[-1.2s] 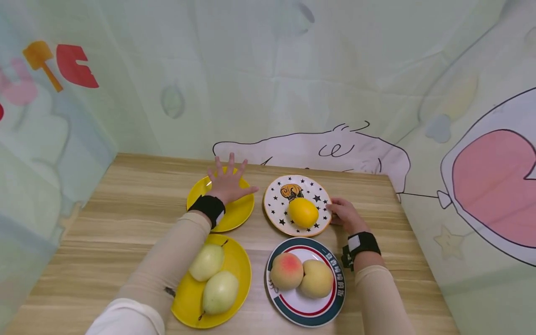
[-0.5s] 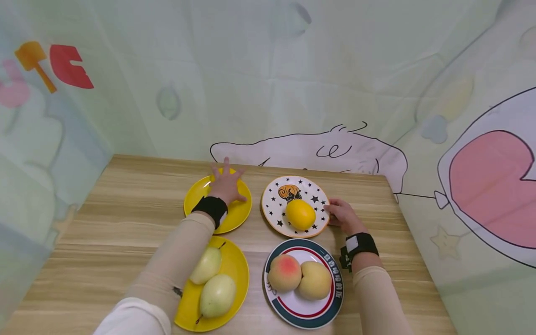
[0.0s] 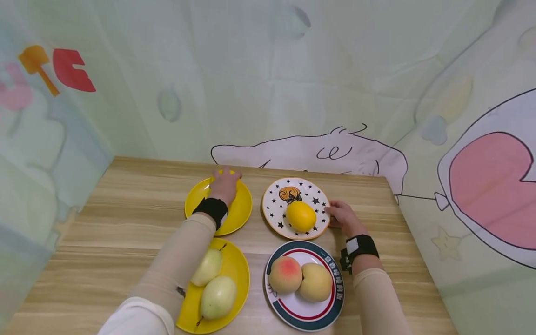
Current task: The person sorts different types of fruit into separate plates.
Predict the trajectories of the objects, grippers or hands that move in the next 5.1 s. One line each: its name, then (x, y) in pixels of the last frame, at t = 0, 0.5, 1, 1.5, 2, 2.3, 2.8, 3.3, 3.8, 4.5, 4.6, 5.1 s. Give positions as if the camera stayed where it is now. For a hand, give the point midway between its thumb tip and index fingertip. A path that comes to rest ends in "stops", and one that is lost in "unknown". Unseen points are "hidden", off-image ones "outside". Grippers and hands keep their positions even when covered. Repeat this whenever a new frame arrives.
yellow lemon: (224, 179) (225, 179) (232, 179) (247, 177) (267, 181) (275, 189) (280, 193) (281, 193) (284, 193) stops
left hand: (243, 180) (245, 182) (250, 183) (264, 183) (283, 187) (289, 194) (294, 199) (296, 200) (301, 200) (292, 190) (289, 188) unknown

